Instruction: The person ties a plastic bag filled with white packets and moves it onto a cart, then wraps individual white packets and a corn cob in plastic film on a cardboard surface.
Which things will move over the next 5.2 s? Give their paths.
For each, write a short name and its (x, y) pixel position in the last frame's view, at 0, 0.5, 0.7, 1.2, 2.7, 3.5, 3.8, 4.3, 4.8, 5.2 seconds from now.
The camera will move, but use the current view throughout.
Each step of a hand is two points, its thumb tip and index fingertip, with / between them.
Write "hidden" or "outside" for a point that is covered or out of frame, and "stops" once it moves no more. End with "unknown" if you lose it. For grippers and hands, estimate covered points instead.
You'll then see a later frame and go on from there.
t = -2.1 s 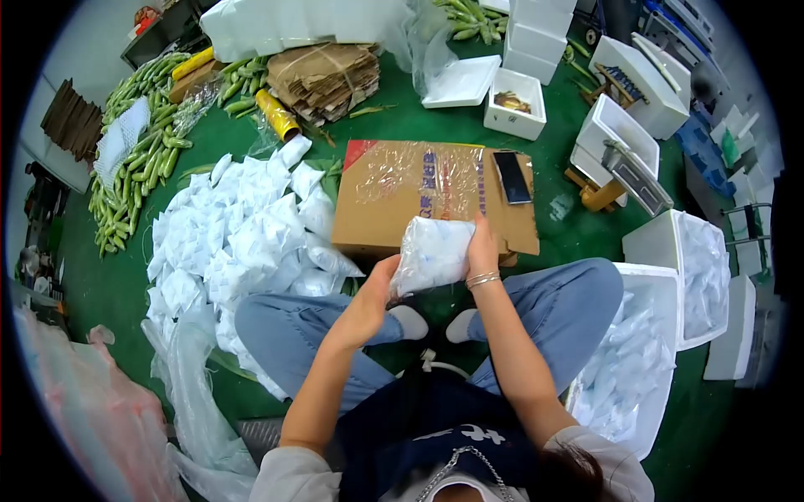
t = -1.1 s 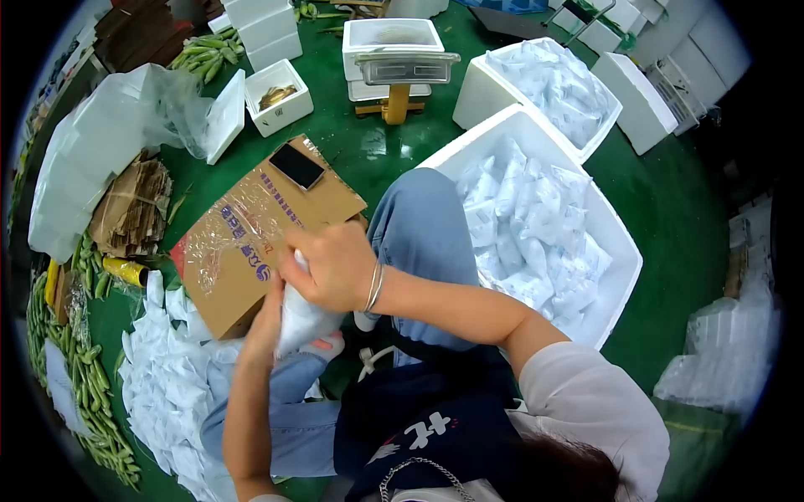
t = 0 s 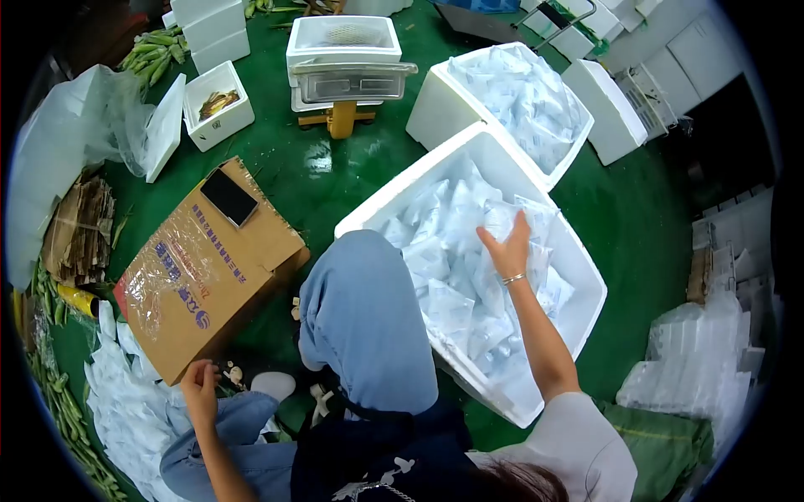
white packet: hidden hidden hidden hidden (145, 261) (151, 266) (167, 333) (173, 313) (208, 334) (247, 392)
clear plastic film: (166, 274) (166, 274) (166, 274) (166, 274) (151, 284) (180, 227) (159, 276) (158, 277) (173, 271) (172, 279)
left hand: (209, 366)/(211, 364) (194, 379)/(197, 377) (164, 395)/(167, 392) (161, 455)/(162, 456) (148, 319)/(156, 331) (151, 289)/(143, 263) (161, 311)/(161, 323) (176, 327)/(157, 309) (187, 315)/(205, 320) (235, 376)/(264, 389)
right hand: (480, 229)/(524, 212) (458, 210)/(491, 171) (404, 245)/(418, 199) (420, 232)/(415, 223) (158, 263)/(137, 240) (179, 218)/(180, 218) (176, 320)/(161, 301) (193, 317)/(197, 307) (159, 299)/(169, 307) (154, 358)/(172, 359)

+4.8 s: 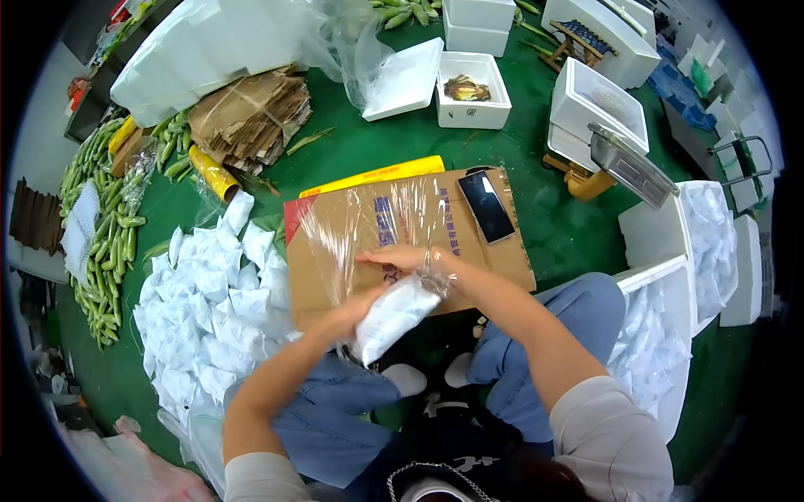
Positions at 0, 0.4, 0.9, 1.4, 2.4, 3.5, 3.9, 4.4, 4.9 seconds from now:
white packet: (396, 316) (400, 388) (401, 349) (649, 380) hidden hidden hidden hidden hidden
black smartphone: (486, 206) (486, 206) (486, 206) (486, 206) (366, 156) (232, 116) stops
white packet: hidden hidden hidden hidden hidden (235, 314) (332, 198) (358, 238) (379, 230)
clear plastic film: (377, 228) (370, 234) (370, 234) (370, 234) (370, 234) (370, 234) (370, 234) (377, 223) (373, 204)
left hand: (387, 288)/(398, 299) (400, 368)/(420, 393) (383, 286)/(383, 266) (616, 419)/(642, 361) (227, 387)/(217, 379) (246, 314)/(226, 320) (302, 198)/(297, 166) (315, 266)/(325, 272) (358, 256)/(366, 213)
right hand: (362, 255)/(357, 262) (364, 334)/(372, 337) (396, 407)/(427, 363) (689, 332)/(671, 333) (377, 185)/(376, 139) (333, 291)/(333, 277) (313, 250)/(331, 184) (386, 264)/(374, 218) (381, 262)/(407, 221)

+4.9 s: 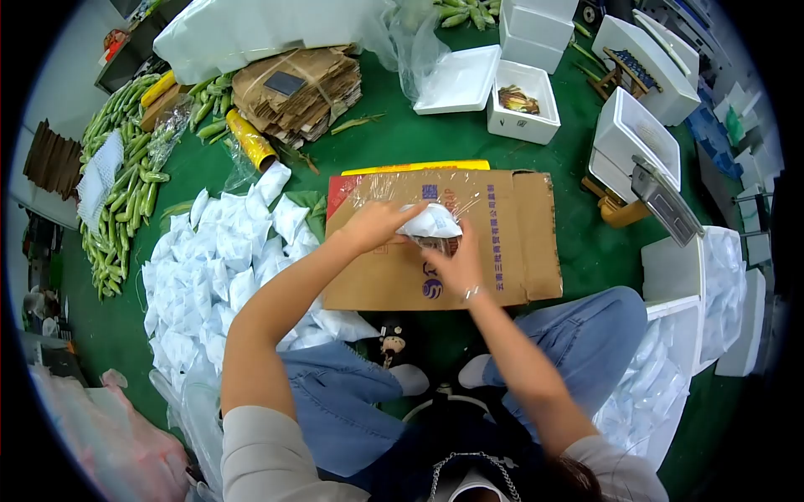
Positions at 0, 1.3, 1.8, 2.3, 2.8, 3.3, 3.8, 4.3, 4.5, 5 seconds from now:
white packet: (431, 222) (430, 266) (430, 422) (460, 328) (593, 397) (666, 385) hidden hidden hidden hidden
white packet: hidden hidden hidden hidden hidden (292, 305) (290, 272) (383, 214) (395, 219) (387, 231)
clear plastic film: (421, 196) (410, 212) (425, 220) (425, 222) (425, 222) (425, 222) (425, 222) (428, 208) (400, 219) (464, 230)
left hand: (405, 245)/(422, 203) (439, 262)/(414, 237) (457, 389)/(461, 407) (438, 324)/(413, 301) (571, 397)/(570, 365) (591, 362)/(582, 351) (308, 281)/(274, 275) (386, 219)/(376, 220) (370, 246)/(356, 253) (401, 249)/(410, 206)
right hand: (427, 255)/(459, 218) (420, 233)/(415, 244) (419, 277)/(412, 263) (486, 307)/(527, 275) (629, 394)/(640, 382) (690, 378)/(682, 374) (499, 272)/(496, 246) (409, 242)/(424, 185) (436, 244)/(433, 186) (429, 230)/(418, 196)

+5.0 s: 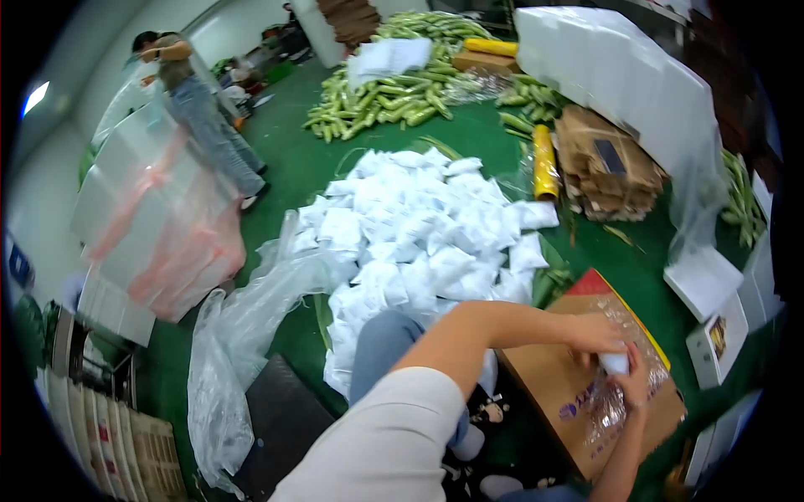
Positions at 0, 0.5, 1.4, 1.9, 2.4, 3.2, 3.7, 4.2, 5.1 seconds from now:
white packet: (614, 361) (615, 384) (616, 390) (513, 491) outside outside hidden hidden hidden
white packet: hidden hidden hidden hidden hidden hidden hidden (457, 265) (604, 347)
clear plastic film: (612, 395) (643, 368) (609, 344) (594, 349) (606, 357) stops
left hand: (585, 371)/(622, 351) (603, 379)/(614, 359) (605, 391)/(612, 360) (562, 445)/(560, 456) (540, 457)/(559, 423) outside (504, 311)/(530, 290) (414, 298)/(432, 281) (625, 338)/(625, 314)
right hand: (611, 378)/(627, 347) (671, 397)/(667, 398) (623, 363)/(607, 354) (589, 373)/(589, 361) outside/(598, 495) outside unknown

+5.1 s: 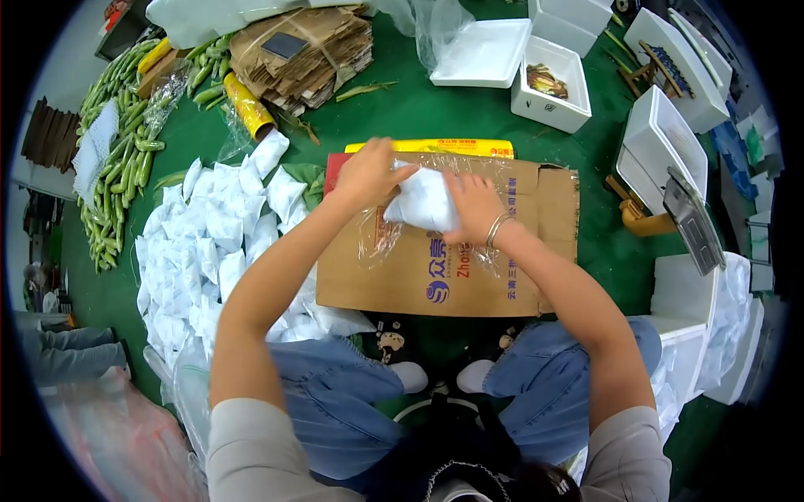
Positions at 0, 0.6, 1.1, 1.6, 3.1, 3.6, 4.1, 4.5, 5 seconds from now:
white packet: (423, 200) (418, 207) (438, 191) (408, 279) (479, 335) (409, 380) (404, 335) hidden hidden
clear plastic film: (433, 207) (449, 188) (457, 223) (420, 225) (431, 244) stops
left hand: (412, 193)/(392, 170) (395, 217)/(403, 211) (418, 226)/(440, 172) (414, 257)/(418, 261) (439, 381)/(431, 348) (382, 398)/(409, 415) outside/(370, 499) outside (282, 309)/(268, 286)
right hand: (452, 238)/(449, 172) (442, 246)/(445, 184) (477, 256)/(491, 243) (444, 334)/(444, 280) (511, 310)/(496, 316) outside (381, 355)/(376, 345) (646, 430)/(636, 435) (682, 353)/(681, 355)

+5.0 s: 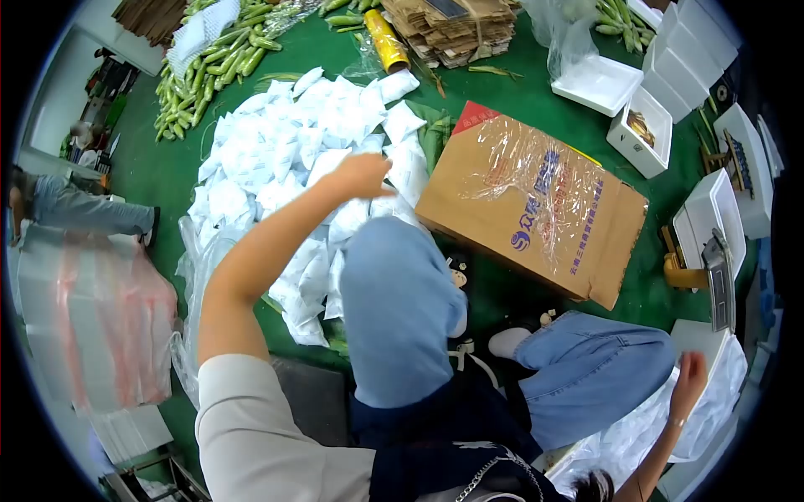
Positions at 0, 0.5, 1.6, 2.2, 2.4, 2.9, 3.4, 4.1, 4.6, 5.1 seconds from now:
white packet: hidden (406, 236) (529, 174) (559, 184) (540, 217) (543, 215) (522, 231) (550, 278) (597, 331) (671, 474)
clear plastic film: (534, 195) (534, 195) (549, 162) (581, 182) (538, 165) (536, 172) (530, 170) (520, 180) stops
left hand: (393, 193)/(386, 172) (389, 254)/(389, 230) (525, 172)/(524, 160) (539, 195)/(558, 166) (546, 205)/(543, 190) (549, 232)/(544, 193) (546, 212)/(541, 230) (524, 250)/(547, 254) (607, 333)/(603, 311) (628, 477)/(694, 433)
right hand: (688, 355)/(686, 359) (592, 258)/(595, 244) (530, 207)/(545, 160) (615, 188)/(617, 186) (571, 176)/(577, 165) (546, 237)/(540, 230) (542, 179)/(521, 184) (606, 251)/(584, 250) (549, 364)/(589, 342) (679, 483)/(688, 471)

